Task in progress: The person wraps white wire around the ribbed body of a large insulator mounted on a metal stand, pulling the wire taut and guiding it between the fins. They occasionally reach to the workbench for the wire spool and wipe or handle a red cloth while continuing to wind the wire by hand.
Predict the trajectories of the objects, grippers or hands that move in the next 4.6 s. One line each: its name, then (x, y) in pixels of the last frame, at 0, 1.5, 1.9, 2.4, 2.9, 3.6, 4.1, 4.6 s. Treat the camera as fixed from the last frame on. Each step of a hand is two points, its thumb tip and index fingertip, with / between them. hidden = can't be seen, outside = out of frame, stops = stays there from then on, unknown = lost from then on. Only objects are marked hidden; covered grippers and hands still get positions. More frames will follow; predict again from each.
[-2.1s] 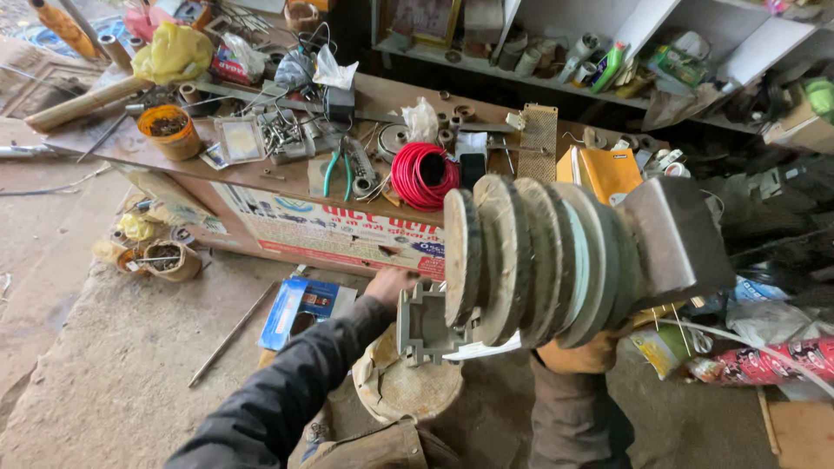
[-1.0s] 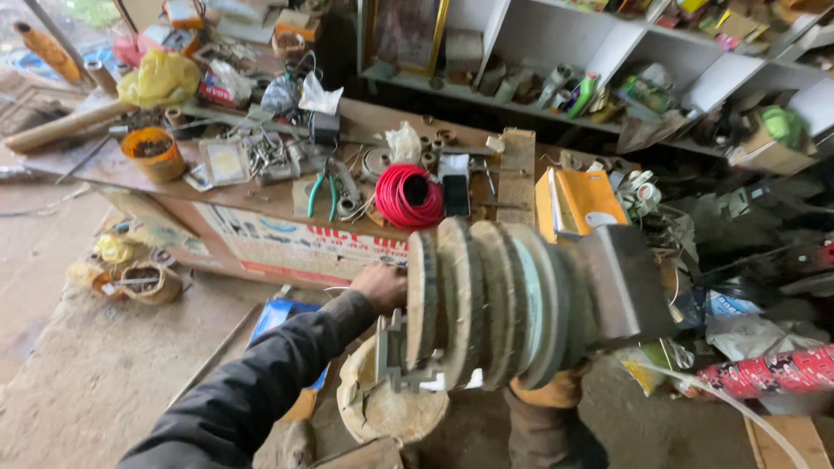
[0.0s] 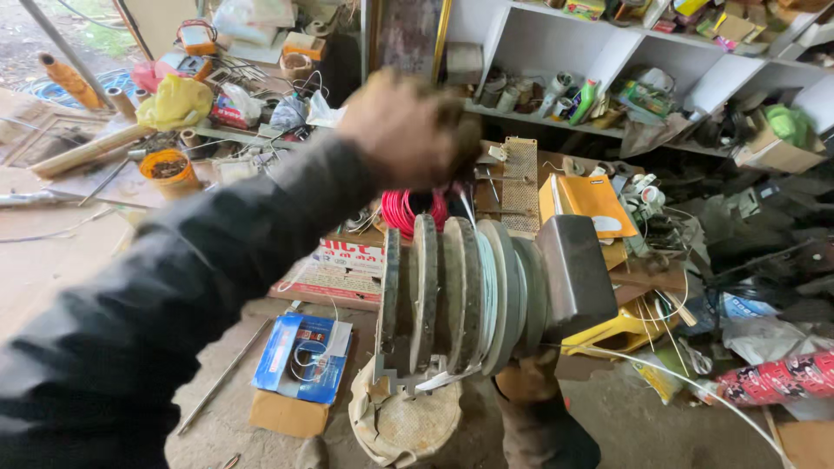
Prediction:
ribbed winding former on metal stand: (476, 297) (509, 294) (467, 218) (462, 298) (527, 284) (470, 315) (523, 252) (495, 315)
white wire: (485, 313) (464, 386) (423, 330) (440, 391) (476, 380) (431, 404) (467, 362) (446, 431)
dark red cloth: hidden hidden (375, 462) (449, 200) (408, 419) (400, 446) outside hidden
left hand: (466, 147)/(453, 147) (395, 318)/(394, 313) (368, 439)/(349, 421) (434, 172)/(433, 152) (411, 409)/(399, 398) (417, 203)/(412, 182) (387, 458)/(381, 431) (432, 184)/(432, 186)
right hand: (532, 311)/(529, 270) (550, 327)/(548, 285) (521, 291)/(529, 261) (524, 318)/(512, 293) (557, 321)/(550, 300) (531, 330)/(524, 289) (562, 325)/(567, 279) (557, 346)/(541, 310)

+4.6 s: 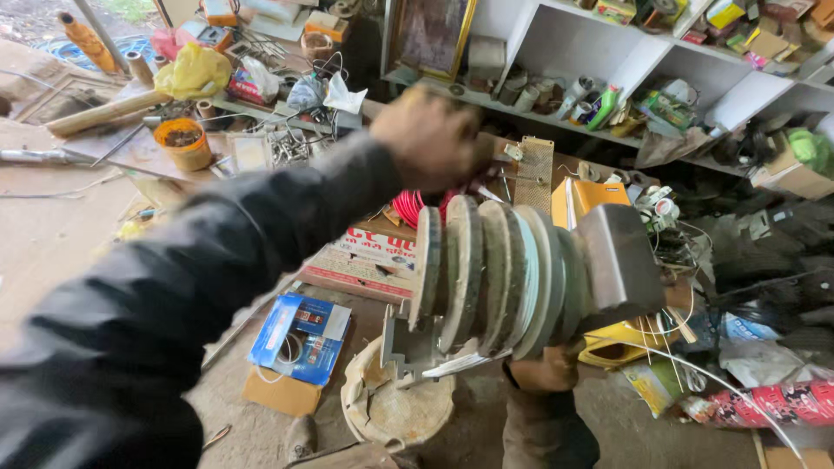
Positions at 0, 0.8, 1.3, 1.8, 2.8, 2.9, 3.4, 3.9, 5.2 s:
ribbed winding former on metal stand: (515, 276) (589, 225) (805, 257) (797, 257) (470, 317) (481, 288) (590, 325) (618, 287) (569, 239)
white wire: (469, 362) (569, 403) (661, 357) (658, 372) outside outside (514, 438) (539, 397) (506, 367)
dark red cloth: hidden hidden outside outside (755, 443) (652, 290) (440, 274) outside outside
left hand: (477, 157)/(474, 160) outside outside outside (761, 431)/(586, 263) (746, 294)/(588, 146) (427, 284)/(412, 280) outside/(418, 458) outside/(424, 457)
right hand: (567, 304)/(555, 275) (616, 317)/(603, 312) outside outside/(833, 328) (539, 344)/(559, 299) (548, 360)/(575, 301) (612, 370)/(649, 331) (639, 366)/(680, 332) (607, 344)/(589, 336)

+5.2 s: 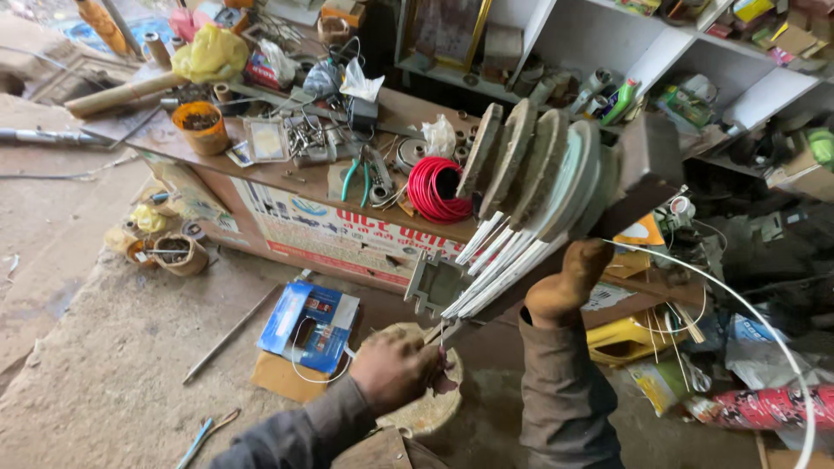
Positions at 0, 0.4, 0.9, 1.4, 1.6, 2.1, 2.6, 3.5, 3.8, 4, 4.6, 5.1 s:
ribbed winding former on metal stand: (554, 176) (518, 221) (571, 249) (528, 147) (530, 252) (589, 201) (540, 223) (545, 167) (529, 262) (578, 289) (573, 250) (448, 364)
white wire: (502, 274) (516, 306) (505, 348) (576, 150) (503, 336) (524, 298) (515, 314) (627, 207) (510, 351) (507, 371) (511, 345) (534, 409)
dark red cloth: (443, 377) (580, 174) (502, 173) (404, 171) (536, 152) (443, 375) (537, 116) (535, 146) (535, 155) (438, 272) hidden hidden
left hand: (434, 363)/(436, 339) (604, 106)/(589, 74) (429, 306)/(422, 305) (531, 262)/(511, 249) (556, 116)/(525, 88) (436, 373)/(440, 351) (530, 119)/(537, 103) (618, 270)/(556, 292) (547, 126)/(540, 86) (437, 268)/(427, 263) (419, 322)/(411, 322) (645, 285)/(623, 268)
right hand: (579, 255)/(567, 253) (562, 269)/(560, 237) (608, 282)/(607, 250) (554, 257)/(568, 227) (579, 294)/(582, 253) (611, 280)/(610, 264) (589, 279)/(592, 253) (576, 254)/(565, 241) (598, 297)/(582, 277) (627, 309)/(617, 283) (616, 289)/(623, 250) (565, 272)/(589, 239)

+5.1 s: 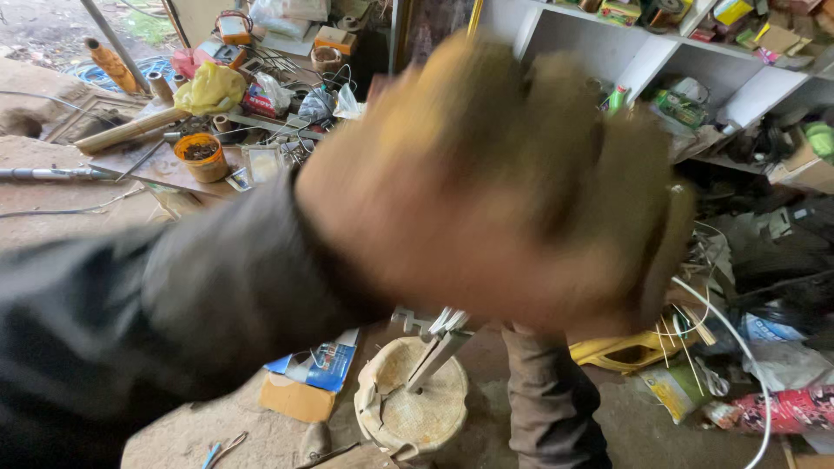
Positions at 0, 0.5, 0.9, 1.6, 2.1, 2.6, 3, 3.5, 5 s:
ribbed winding former on metal stand: (437, 352) (556, 274) (553, 243) (527, 281) (600, 292) (575, 276) (571, 272) (617, 296) hidden
white wire: (450, 320) (497, 370) (513, 340) (550, 438) (533, 378) (521, 368) (527, 367) (528, 364) hidden
dark red cloth: hidden (429, 283) (452, 276) (620, 218) (448, 303) (454, 303) (453, 300) (454, 300) hidden
left hand: (532, 220)/(505, 203) (423, 288)/(417, 284) (424, 356)/(414, 348) (692, 162)/(662, 118) (447, 303)/(438, 296) (452, 311)/(445, 297) (453, 308)/(445, 298) (453, 304)/(446, 295) (454, 301)/(458, 281)
right hand: (540, 258)/(560, 227) (587, 301)/(600, 257) (594, 312)/(604, 264) (577, 327)/(583, 294) (638, 317)/(643, 283) (564, 362)/(591, 353) (573, 354)/(576, 358) outside/(797, 438) unknown

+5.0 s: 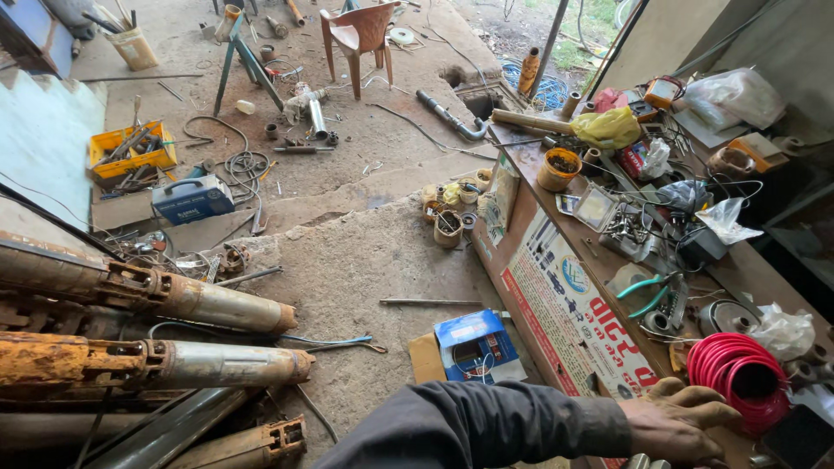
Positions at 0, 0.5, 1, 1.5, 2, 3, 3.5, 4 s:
left hand: outside outside outside/(694, 456) (676, 468)/(672, 460) (631, 456)/(631, 448) outside outside outside

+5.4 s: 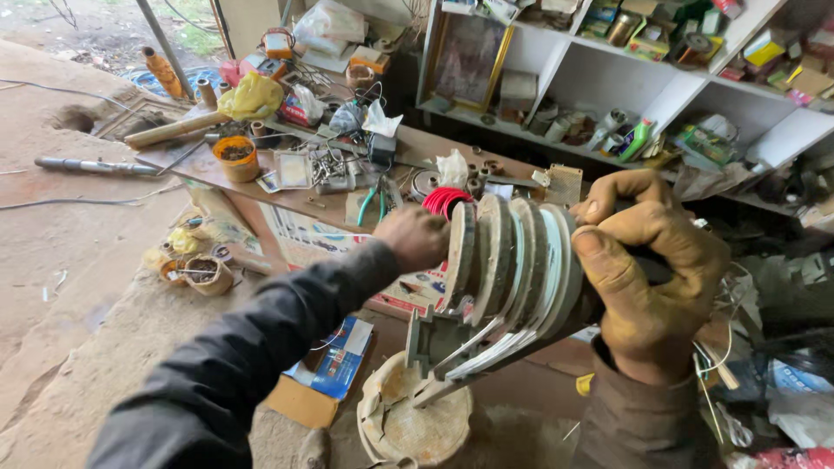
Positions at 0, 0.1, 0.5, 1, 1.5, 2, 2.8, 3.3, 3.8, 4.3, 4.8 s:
ribbed winding former on metal stand: (519, 267) (529, 268) (554, 327) outside hidden hidden hidden hidden hidden hidden hidden
white wire: (495, 352) (500, 357) (504, 400) outside outside hidden hidden hidden hidden hidden hidden
left hand: (443, 238)/(435, 236) (438, 282)/(435, 273) outside/(406, 448) (493, 297)/(490, 271) outside outside unknown
right hand: (580, 247)/(591, 258) (599, 240)/(609, 254) (632, 281)/(645, 311) unknown

